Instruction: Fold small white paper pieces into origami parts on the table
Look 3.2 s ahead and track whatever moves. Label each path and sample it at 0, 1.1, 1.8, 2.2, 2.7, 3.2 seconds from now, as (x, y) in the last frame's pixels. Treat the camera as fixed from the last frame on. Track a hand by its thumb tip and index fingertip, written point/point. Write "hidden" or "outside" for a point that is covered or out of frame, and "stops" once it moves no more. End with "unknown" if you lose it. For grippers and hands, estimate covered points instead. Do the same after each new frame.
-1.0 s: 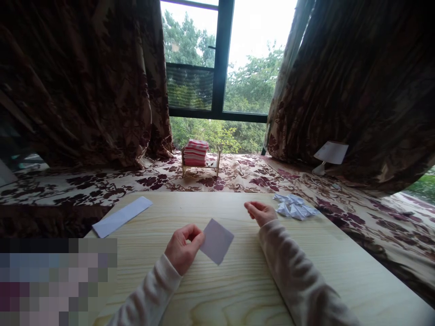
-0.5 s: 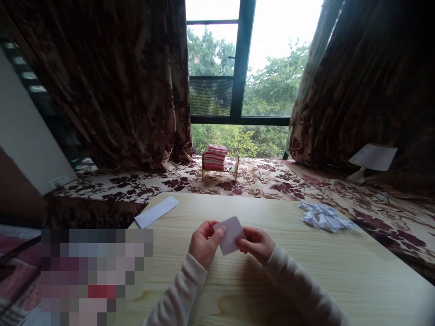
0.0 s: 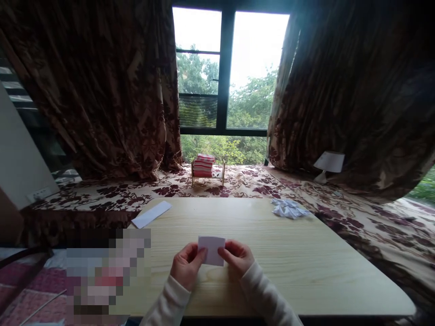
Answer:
small white folded paper: (211, 251) (227, 277) (227, 276) (229, 287) (231, 293) (230, 287)
left hand: (208, 250)/(208, 249) (218, 266)/(220, 269) (221, 307)/(229, 293) (214, 317)/(229, 309) (214, 306)/(224, 301) (218, 294)/(223, 296)
right hand: (219, 249)/(218, 251) (236, 266)/(233, 268) (238, 299)/(231, 289) (242, 314)/(235, 300) (251, 306)/(244, 302) (248, 292)/(248, 302)

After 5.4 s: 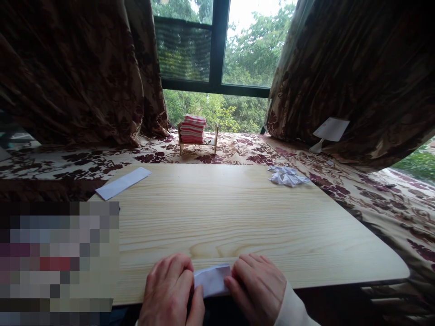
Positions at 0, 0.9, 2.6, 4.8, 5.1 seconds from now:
small white folded paper: (212, 280) (212, 279) (216, 277) (218, 297) (215, 280)
left hand: (194, 281)/(199, 286) (194, 280)/(200, 282) (195, 300)/(213, 284) unknown
right hand: (230, 276)/(238, 286) (234, 281)/(238, 288) (227, 282)/(226, 260) (230, 286)/(233, 299) (226, 273)/(227, 283)

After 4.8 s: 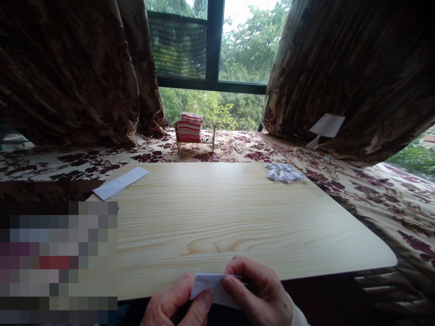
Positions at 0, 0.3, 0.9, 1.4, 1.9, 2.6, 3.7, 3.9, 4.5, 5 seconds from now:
small white folded paper: (214, 289) (211, 274) (215, 261) (215, 261) (217, 263) (212, 256) stops
right hand: (224, 279)/(228, 290) (222, 267)/(223, 277) (228, 267)/(219, 257) (219, 281)/(211, 273) (222, 286)/(219, 276) (231, 284)/(222, 266) (226, 279)/(211, 265) (221, 281)/(211, 266) (242, 283)/(235, 257) (225, 265)/(220, 245)

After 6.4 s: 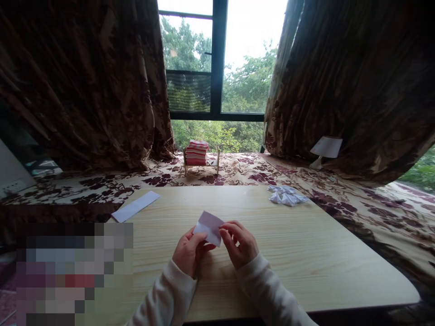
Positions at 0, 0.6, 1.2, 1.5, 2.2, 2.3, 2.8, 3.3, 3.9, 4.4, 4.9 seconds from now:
small white folded paper: (209, 228) (212, 233) (213, 233) (212, 233) (212, 237) (211, 237) (211, 238) (212, 237) (224, 233) (219, 281) (222, 282)
left hand: (210, 231)/(211, 227) (209, 226)/(214, 230) (204, 222)/(210, 225) (203, 222)/(210, 225) unknown
right hand: (222, 233)/(219, 231) (225, 231)/(220, 221) (225, 232)/(219, 220) (224, 232)/(217, 221) (224, 236)/(214, 220) (225, 237)/(213, 222) (224, 236)/(213, 223) (228, 234)/(226, 235) (230, 222)/(232, 225) (232, 260)/(232, 260) (234, 265)/(233, 265)

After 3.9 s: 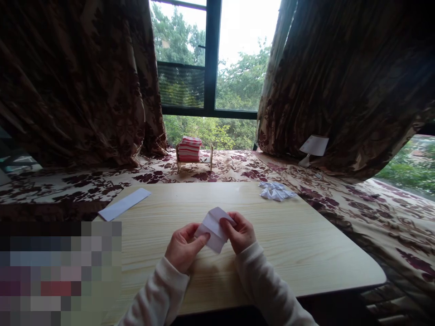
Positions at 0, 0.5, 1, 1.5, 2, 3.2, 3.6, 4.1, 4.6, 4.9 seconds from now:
small white folded paper: (215, 229) (209, 276) (212, 277) (207, 275) (207, 275) (207, 281) stops
left hand: (212, 235)/(211, 230) (198, 262)/(201, 252) (215, 313)/(216, 277) (211, 311)/(216, 279) (211, 310)/(216, 277) (202, 281)/(211, 271) (202, 282)/(211, 273) (202, 282)/(211, 272) (205, 290)/(214, 275) (209, 284)/(217, 271)
right hand: (221, 218)/(222, 221) (222, 255)/(222, 256) (224, 260)/(223, 260) (216, 276)/(209, 273) (220, 283)/(210, 277) (220, 284)/(212, 280) (220, 282)/(211, 277) (220, 284)/(211, 281) (221, 288)/(209, 284) (221, 289)/(209, 283)

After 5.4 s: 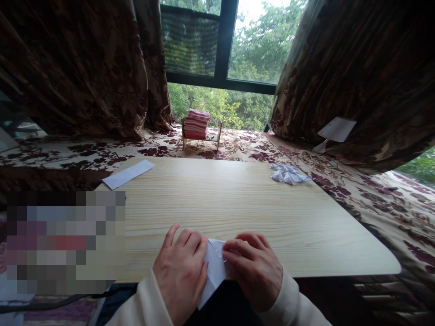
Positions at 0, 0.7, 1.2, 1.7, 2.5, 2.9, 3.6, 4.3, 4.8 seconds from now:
small white folded paper: (213, 267) (222, 275) (223, 274) (225, 271) (222, 275) (223, 274) (224, 278) (226, 274) (226, 270)
left hand: (207, 259)/(213, 242) (213, 271)/(221, 257) (213, 274)/(221, 256) (224, 274)/(226, 248) (209, 260)/(215, 245) (218, 265)/(225, 252) (217, 268)/(229, 256) (217, 269)/(230, 256) (214, 270)/(223, 254)
right hand: (230, 258)/(221, 257) (233, 258)/(226, 253) (236, 260)/(227, 256) (239, 262)/(226, 256) (241, 261)/(227, 257) (242, 262)/(228, 259) (236, 252)/(230, 244) (250, 260)/(239, 247) (239, 260)/(230, 243)

